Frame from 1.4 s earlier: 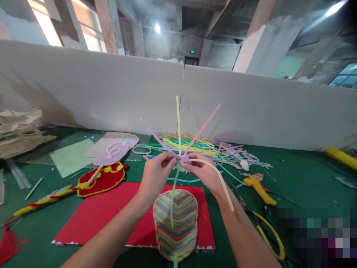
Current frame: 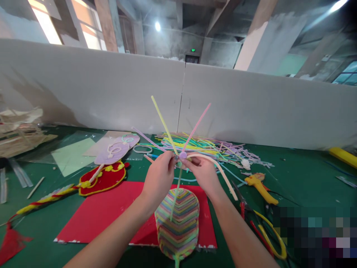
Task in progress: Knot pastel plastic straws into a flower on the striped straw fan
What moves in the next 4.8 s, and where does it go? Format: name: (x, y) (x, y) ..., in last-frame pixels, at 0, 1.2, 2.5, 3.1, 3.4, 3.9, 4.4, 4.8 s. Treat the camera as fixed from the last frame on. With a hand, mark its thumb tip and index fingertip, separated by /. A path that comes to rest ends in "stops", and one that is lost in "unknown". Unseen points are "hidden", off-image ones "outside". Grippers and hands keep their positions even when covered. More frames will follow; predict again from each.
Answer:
left hand: (175, 159)/(176, 166) (174, 161)/(177, 167) (175, 161)/(178, 166) (177, 158)/(177, 158) (177, 157)/(177, 157) (175, 156)/(177, 153) (176, 158)/(181, 156) (178, 158)/(180, 158)
right hand: (183, 159)/(182, 157) (184, 162)/(184, 161) (184, 163)/(187, 163) (186, 163)/(189, 161) (185, 160)/(187, 159) (184, 159)/(186, 158) (185, 163)/(188, 162) (185, 164)/(188, 163)

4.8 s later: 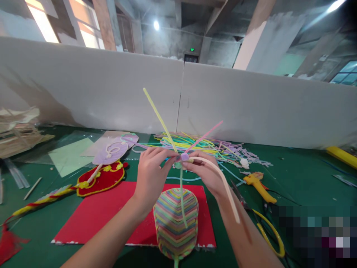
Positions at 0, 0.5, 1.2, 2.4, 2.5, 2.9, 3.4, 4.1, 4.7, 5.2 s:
pastel pipe-cleaner flower with long stems: (183, 159) (184, 162) (183, 160) (181, 156) (176, 160) (178, 160) (180, 161) (180, 163) (182, 163) (185, 160)
left hand: (177, 157)/(178, 158) (177, 160)/(179, 160) (177, 158)/(176, 157) (169, 155)/(172, 151) (168, 154)/(172, 151) (173, 160)/(176, 156) (175, 160)/(180, 158) (175, 160)/(178, 159) (174, 162)/(179, 159) (182, 166)/(187, 164)
right hand: (183, 164)/(186, 162) (185, 167)/(187, 164) (184, 163)/(185, 161) (182, 160)/(181, 161) (179, 163)/(178, 165) (176, 164)/(176, 168) (178, 165)/(178, 168) (179, 166)/(180, 172) (179, 165)/(180, 169) (182, 164)/(183, 169)

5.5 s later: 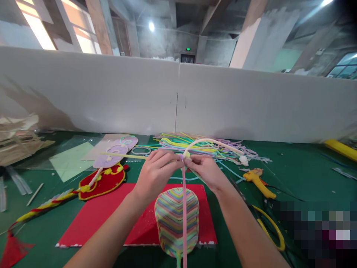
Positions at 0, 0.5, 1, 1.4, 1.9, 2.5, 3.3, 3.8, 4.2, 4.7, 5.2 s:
pastel pipe-cleaner flower with long stems: (184, 158) (189, 152) (184, 153) (184, 153) (183, 153) (184, 155) (180, 154) (179, 154) (181, 155) (182, 156) (180, 153)
left hand: (180, 168)/(185, 166) (182, 166)/(185, 162) (178, 161)/(181, 159) (179, 161)/(182, 161) (180, 161)/(176, 158) (178, 160)/(178, 158) (177, 156)/(177, 163) (177, 159)/(177, 159) stops
right hand: (184, 160)/(183, 165) (191, 153)/(189, 158) (187, 154)/(188, 161) (188, 153)/(185, 157) (186, 154)/(181, 153) (184, 156)/(183, 158) (182, 155)/(181, 161) (185, 153)/(179, 153) (185, 153)/(185, 161) (184, 155)/(185, 163) (186, 152)/(183, 157)

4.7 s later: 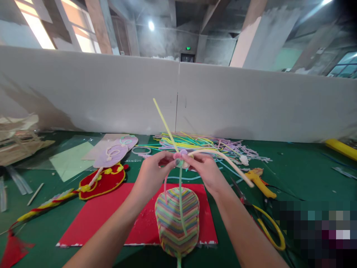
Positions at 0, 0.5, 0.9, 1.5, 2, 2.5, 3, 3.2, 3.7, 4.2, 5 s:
pastel pipe-cleaner flower with long stems: (182, 156) (180, 153) (180, 156) (181, 153) (182, 153) (179, 160) (179, 161) (178, 162) (178, 162) (175, 164) (176, 165)
left hand: (177, 161)/(178, 159) (178, 161)/(178, 159) (176, 161)/(177, 159) (175, 159)/(180, 160) (177, 166)/(184, 162) (177, 160)/(179, 162) (174, 159)/(175, 160) (174, 158)/(175, 159) (175, 157)/(174, 159) (173, 157)/(170, 156) (173, 157)/(172, 161)
right hand: (184, 155)/(185, 163) (186, 151)/(183, 157) (184, 154)/(178, 152) (185, 153)/(182, 148) (187, 153)/(183, 148) (176, 164)/(176, 164) (176, 163)/(174, 162) (177, 164)/(174, 164) (176, 165)/(176, 165) (175, 168)/(174, 164) (177, 169)/(176, 167)

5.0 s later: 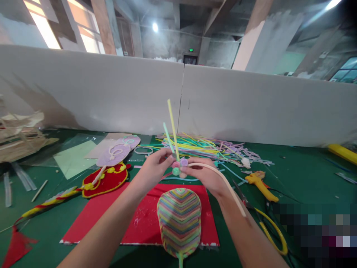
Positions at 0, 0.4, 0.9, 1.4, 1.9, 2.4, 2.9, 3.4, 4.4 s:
pastel pipe-cleaner flower with long stems: (180, 166) (181, 162) (182, 157) (182, 157) (189, 160) (187, 161) (185, 160) (185, 161) (184, 156)
left hand: (177, 157)/(177, 161) (180, 160)/(178, 165) (180, 157)/(177, 163) (180, 158)/(179, 159) (188, 162)/(185, 161) (186, 162)/(180, 166) (185, 160)/(182, 160) (184, 162)/(180, 164) (183, 157)/(182, 155)
right hand: (182, 169)/(180, 167) (184, 166)/(182, 165) (184, 162)/(184, 155) (199, 150)/(189, 151) (199, 162)/(198, 160) (190, 173)/(190, 158) (190, 167)/(185, 157) (189, 168)/(185, 161) (192, 158)/(187, 156)

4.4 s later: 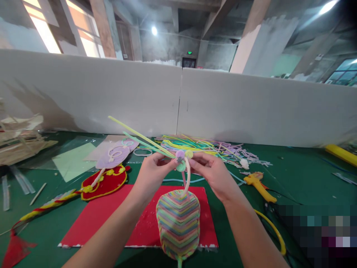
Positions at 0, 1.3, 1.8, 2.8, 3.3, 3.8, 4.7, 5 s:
pastel pipe-cleaner flower with long stems: (182, 158) (177, 152) (178, 153) (185, 160) (183, 158) (182, 160) (188, 169) (192, 169)
left hand: (181, 159)/(180, 157) (175, 154)/(173, 151) (175, 154)/(173, 154) (183, 159)/(180, 163) (182, 159)/(180, 162) (180, 161)/(178, 163) (186, 172)/(183, 173) (190, 169)/(189, 176)
right hand: (189, 160)/(185, 158) (190, 159)/(190, 166) (184, 163)/(183, 162) (189, 161)/(185, 156) (187, 157)/(186, 153) (183, 159)/(186, 156) (191, 169)/(189, 167) (196, 170)/(193, 168)

